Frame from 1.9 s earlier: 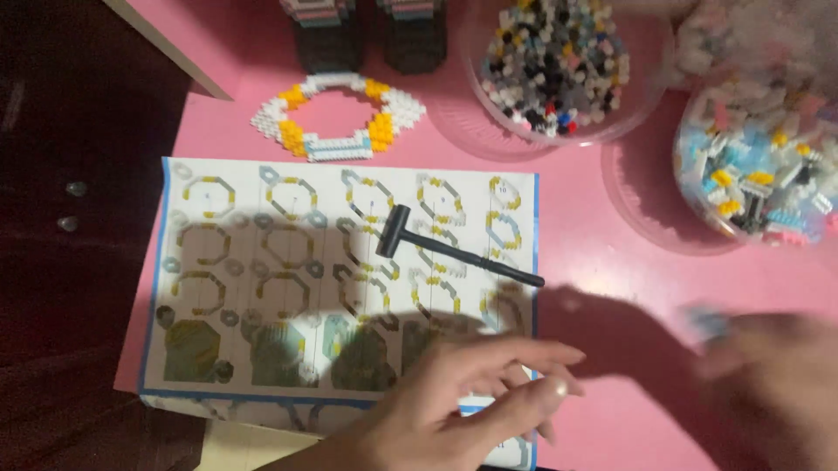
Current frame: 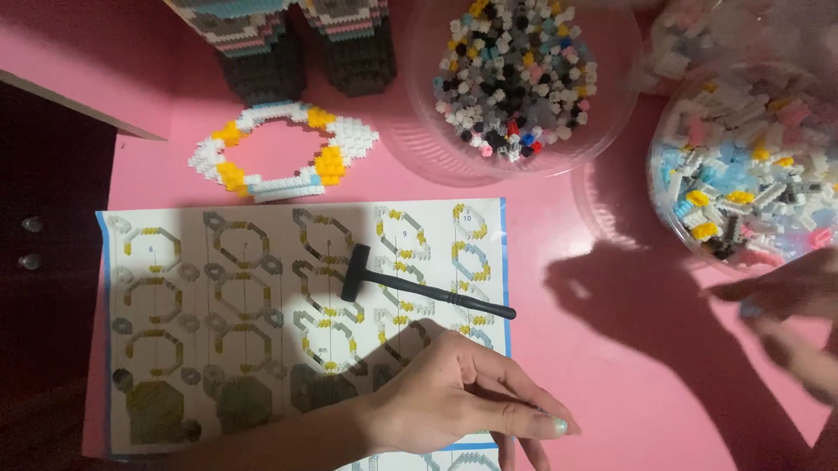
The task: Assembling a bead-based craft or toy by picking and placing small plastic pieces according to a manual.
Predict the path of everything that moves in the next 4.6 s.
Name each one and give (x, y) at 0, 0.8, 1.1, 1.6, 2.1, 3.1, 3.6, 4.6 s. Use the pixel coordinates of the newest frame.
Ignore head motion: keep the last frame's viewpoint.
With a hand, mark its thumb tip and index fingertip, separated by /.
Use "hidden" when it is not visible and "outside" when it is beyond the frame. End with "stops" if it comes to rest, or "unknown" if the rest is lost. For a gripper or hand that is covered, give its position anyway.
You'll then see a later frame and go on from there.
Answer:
long light blue brick strip: (750, 310) (530, 338) (532, 335) (531, 338) (530, 339) (525, 339) (521, 342) (538, 376)
left hand: (555, 433)/(567, 426) (502, 325)/(515, 303) (504, 329)/(513, 315) (509, 339)/(518, 323) (505, 342)/(513, 324) (510, 335)/(518, 324) (508, 335)/(517, 323) (532, 379)/(538, 359)
right hand: (751, 326)/(732, 314) (549, 344)/(536, 332) (554, 342)/(545, 330) (549, 346)/(543, 339) (548, 347)/(543, 339) (544, 342)/(540, 348) (538, 344)/(552, 362) (726, 209)/(730, 185)

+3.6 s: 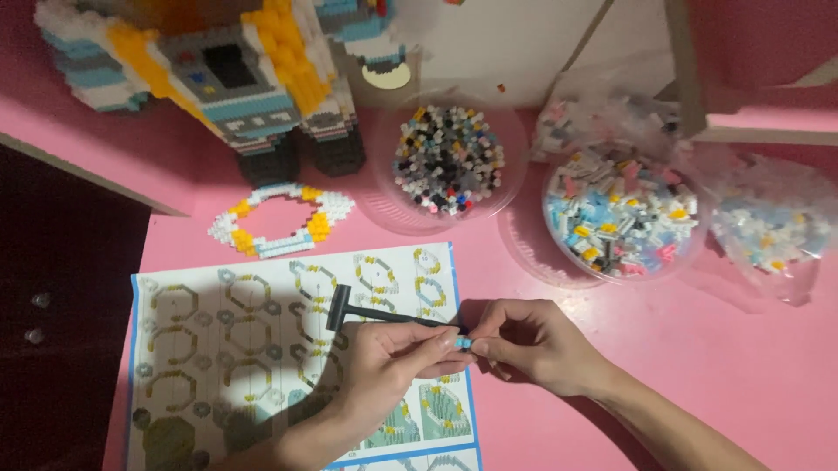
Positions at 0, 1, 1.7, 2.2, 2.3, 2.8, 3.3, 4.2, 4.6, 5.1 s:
long light blue brick strip: (462, 343) (481, 371) (487, 389) (466, 355) (469, 358) (454, 352) (440, 325) (432, 333) (434, 328) (442, 338)
small light blue brick: hidden hidden hidden (529, 296) (506, 314) (473, 333) (464, 320) (477, 334) (474, 330) (477, 319)
left hand: (452, 337)/(462, 332) (474, 373)/(481, 359) (478, 381)/(489, 374) (469, 366)/(475, 355) (459, 355)/(470, 351) (451, 348)/(458, 343) (441, 338)/(450, 298) (448, 339)/(450, 332) (444, 331)/(453, 313) (451, 343)/(456, 325)
right hand: (473, 341)/(484, 354) (587, 233)/(585, 217) (604, 215)/(607, 213) (545, 300)/(533, 285) (516, 308)/(494, 294) (480, 338)/(478, 338) (468, 337)/(478, 330) (476, 351)/(465, 305) (473, 344)/(463, 329) (486, 322)/(478, 315)

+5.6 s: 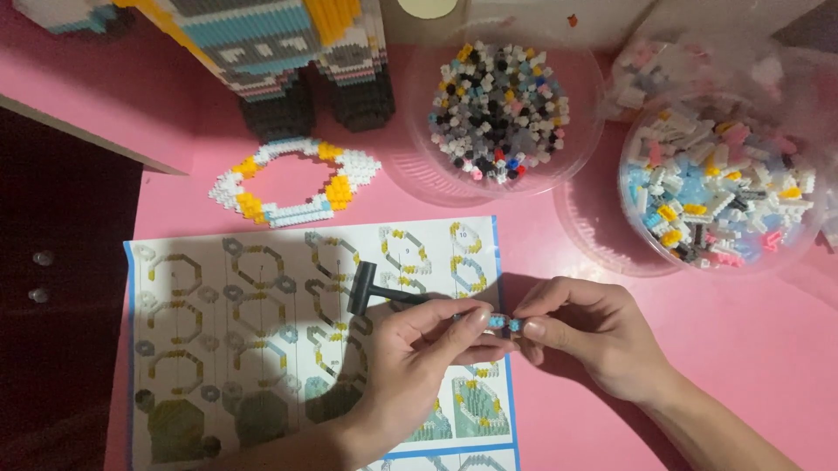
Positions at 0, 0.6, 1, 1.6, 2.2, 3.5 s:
long light blue brick strip: (490, 321) (490, 323) (489, 323) (486, 327) (481, 332) (475, 343)
small light blue brick: (515, 324) (510, 323) (507, 324) (502, 325) (499, 329) (498, 335)
left hand: (482, 317)/(490, 309) (480, 320)/(491, 310) (480, 325)/(490, 311) (483, 331)/(490, 318) (486, 338)/(490, 324) (490, 348)/(492, 334)
right hand: (529, 326)/(523, 329) (527, 327)/(520, 330) (519, 324)/(515, 334) (513, 326)/(514, 335) (511, 328)/(514, 338) (507, 336)/(507, 344)

